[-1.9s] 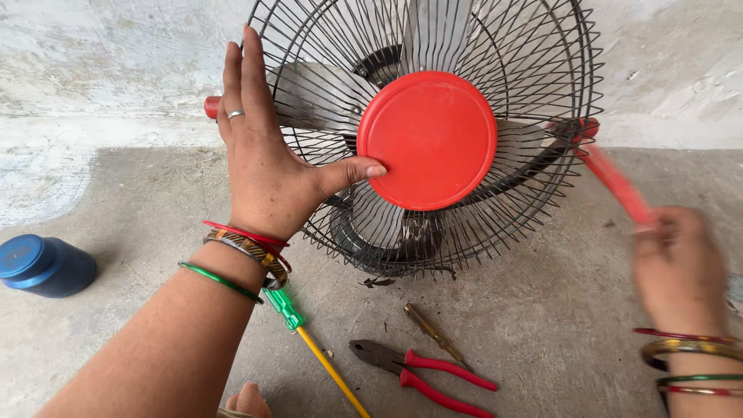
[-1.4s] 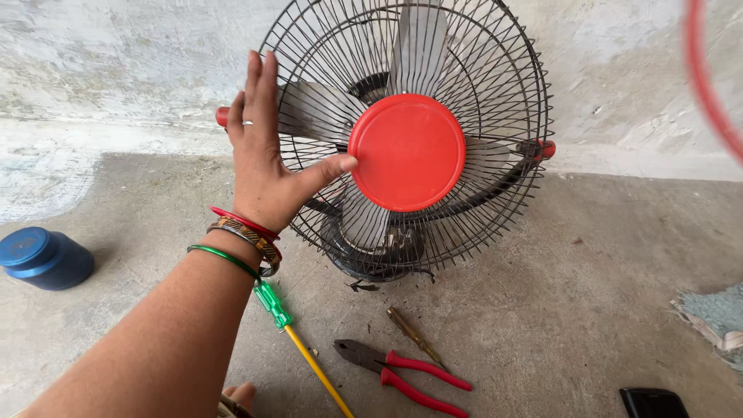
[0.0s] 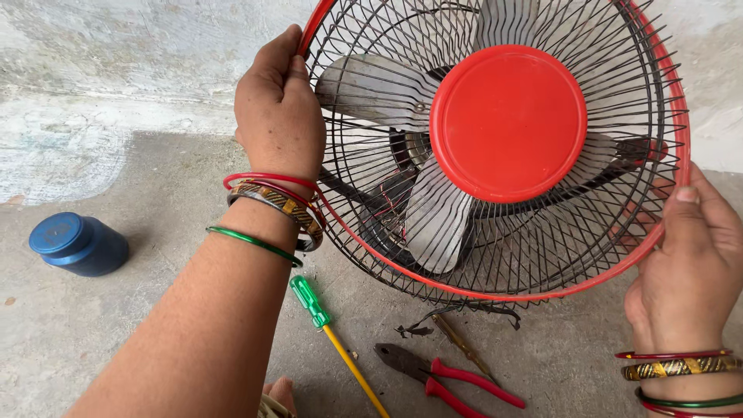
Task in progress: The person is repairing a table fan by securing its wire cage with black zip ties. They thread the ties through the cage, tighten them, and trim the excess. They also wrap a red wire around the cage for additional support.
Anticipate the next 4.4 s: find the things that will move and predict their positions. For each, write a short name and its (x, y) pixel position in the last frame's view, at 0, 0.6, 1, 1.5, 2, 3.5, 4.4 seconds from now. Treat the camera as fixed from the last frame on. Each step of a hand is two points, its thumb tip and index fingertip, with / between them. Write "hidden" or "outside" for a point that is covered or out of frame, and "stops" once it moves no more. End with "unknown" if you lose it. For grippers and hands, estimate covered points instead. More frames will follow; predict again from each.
table fan with black wire cage and red hub: (502, 128) (503, 117) (498, 118) (504, 104) (489, 103) (488, 106) (485, 134)
red plastic rim ring: (499, 296) (498, 290) (490, 279) (489, 274) (464, 279) (461, 271) (471, 270)
left hand: (295, 56)/(295, 25) (296, 63)/(289, 36) (338, 126)/(281, 99) (326, 174)/(307, 136) (343, 210)/(306, 140) (353, 224)/(321, 160) (339, 224)/(306, 165)
right hand: (686, 189)/(676, 157) (677, 190)/(680, 155) (599, 228)/(637, 177) (582, 255)/(591, 226) (557, 264)/(580, 211) (522, 272)/(545, 234) (510, 270)/(544, 232)

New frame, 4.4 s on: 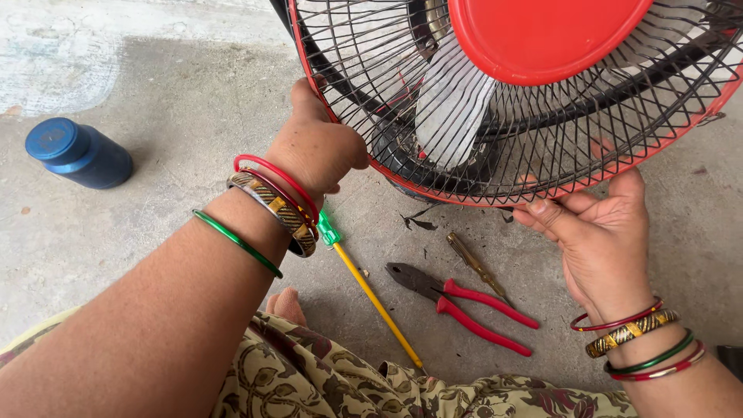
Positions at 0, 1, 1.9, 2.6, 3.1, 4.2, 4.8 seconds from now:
table fan with black wire cage and red hub: (528, 41) (545, 38) (544, 43) (539, 13) (518, 45) outside outside
red plastic rim ring: (499, 202) (501, 206) (495, 201) (485, 203) (470, 216) (559, 143) (572, 121)
left hand: (357, 152)/(320, 87) (312, 44)/(314, 24) (299, 8)/outside outside unknown
right hand: (541, 202)/(583, 161) (566, 205)/(575, 194) (697, 132)/(669, 118) (675, 135)/(679, 107) (679, 164)/(682, 137) outside outside

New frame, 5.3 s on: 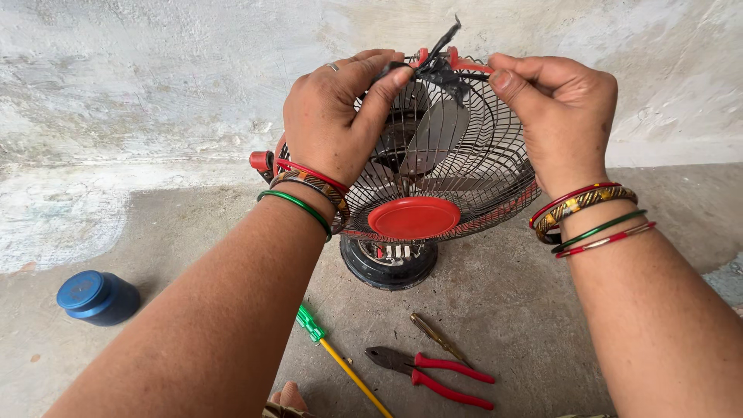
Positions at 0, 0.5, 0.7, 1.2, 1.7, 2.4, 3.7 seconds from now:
red plastic rim ring: (420, 240) (422, 244) (424, 238) (420, 246) (418, 256) (426, 248) (408, 293)
left hand: (405, 74)/(396, 61) (413, 69)/(395, 62) (406, 55)/(397, 52) (411, 67)/(397, 53) (396, 78)/(393, 53) (300, 99)/(307, 95) (377, 170)/(307, 79)
right hand: (494, 75)/(498, 61) (492, 71)/(494, 58) (491, 75)/(492, 55) (486, 67)/(490, 58) (516, 80)/(512, 71) (581, 146)/(557, 130) (509, 146)/(545, 105)

